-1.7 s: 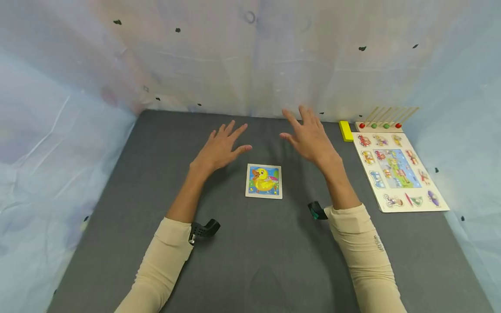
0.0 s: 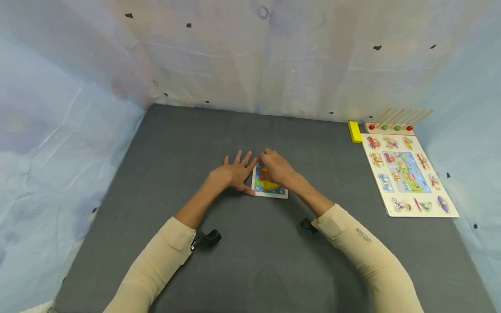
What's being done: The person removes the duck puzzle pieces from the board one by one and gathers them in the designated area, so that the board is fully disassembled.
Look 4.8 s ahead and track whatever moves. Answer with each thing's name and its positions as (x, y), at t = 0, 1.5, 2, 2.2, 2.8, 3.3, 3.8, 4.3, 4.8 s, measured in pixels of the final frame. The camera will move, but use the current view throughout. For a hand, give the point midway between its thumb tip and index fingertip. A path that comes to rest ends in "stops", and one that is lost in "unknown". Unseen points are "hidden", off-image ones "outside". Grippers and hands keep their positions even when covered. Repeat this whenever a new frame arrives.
blue and orange puzzle piece: (261, 171) (302, 156) (306, 163) stops
right hand: (256, 173) (300, 153) (305, 158) (303, 162) (274, 169) (266, 173) stops

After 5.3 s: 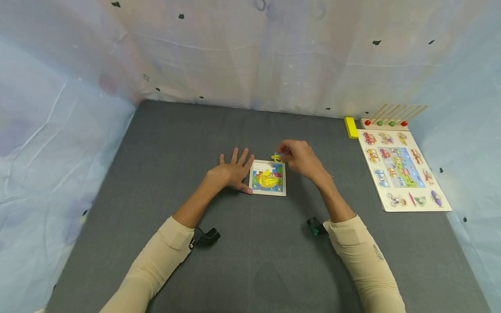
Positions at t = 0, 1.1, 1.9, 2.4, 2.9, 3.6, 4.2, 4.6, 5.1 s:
yellow and blue duck head puzzle piece: (276, 157) (320, 160) stops
blue and green corner puzzle piece: (278, 170) (278, 170) (278, 170) (278, 170) (278, 170) (277, 168) (277, 168) (277, 167) (287, 162)
right hand: (276, 155) (320, 157) (311, 153) (292, 157) (273, 169) (273, 171) (274, 170) (273, 169) (284, 159)

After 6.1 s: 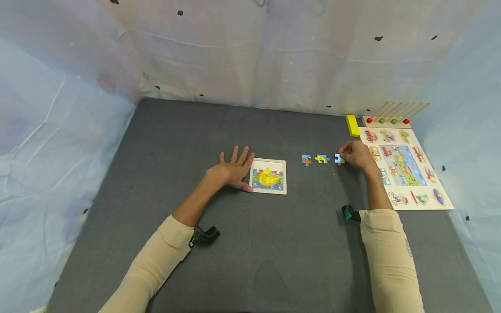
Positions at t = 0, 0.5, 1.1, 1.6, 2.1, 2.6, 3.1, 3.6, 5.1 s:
blue and yellow edge puzzle piece: (260, 175) (260, 175) (260, 175) (260, 175) (260, 175) (257, 175) (258, 174) (260, 169) (308, 174)
right hand: (339, 155) (338, 154) (310, 152) (261, 168) (255, 181) (253, 179) (256, 173) (257, 170) (308, 175)

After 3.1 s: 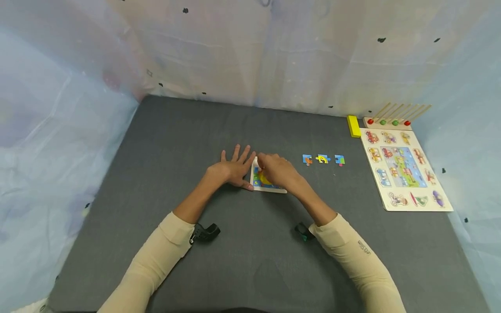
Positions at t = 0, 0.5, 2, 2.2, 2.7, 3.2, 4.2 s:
blue and yellow edge puzzle piece: (259, 172) (261, 167) (309, 173) stops
right hand: (257, 171) (259, 168) (309, 175) (308, 174) (303, 170) (288, 169) (268, 176)

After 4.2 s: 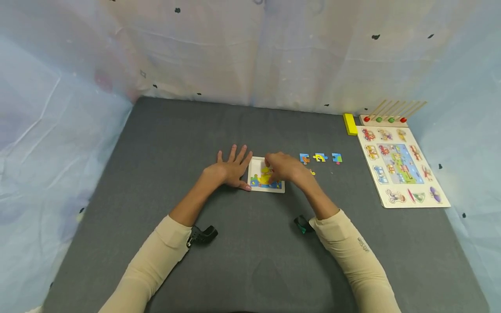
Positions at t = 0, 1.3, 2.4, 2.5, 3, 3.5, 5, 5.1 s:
yellow cross-shaped puzzle piece: (266, 172) (265, 172) (322, 170) (322, 171) (323, 171) hidden (323, 171) (323, 171)
right hand: (265, 176) (265, 179) (323, 171) (324, 173) (323, 172) (302, 168) (271, 172) (271, 172)

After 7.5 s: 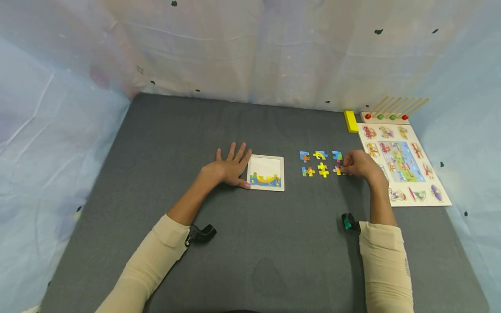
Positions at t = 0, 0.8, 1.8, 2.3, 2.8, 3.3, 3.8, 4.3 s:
right hand: (342, 168) (335, 165) (287, 154) (261, 156) (251, 177) stops

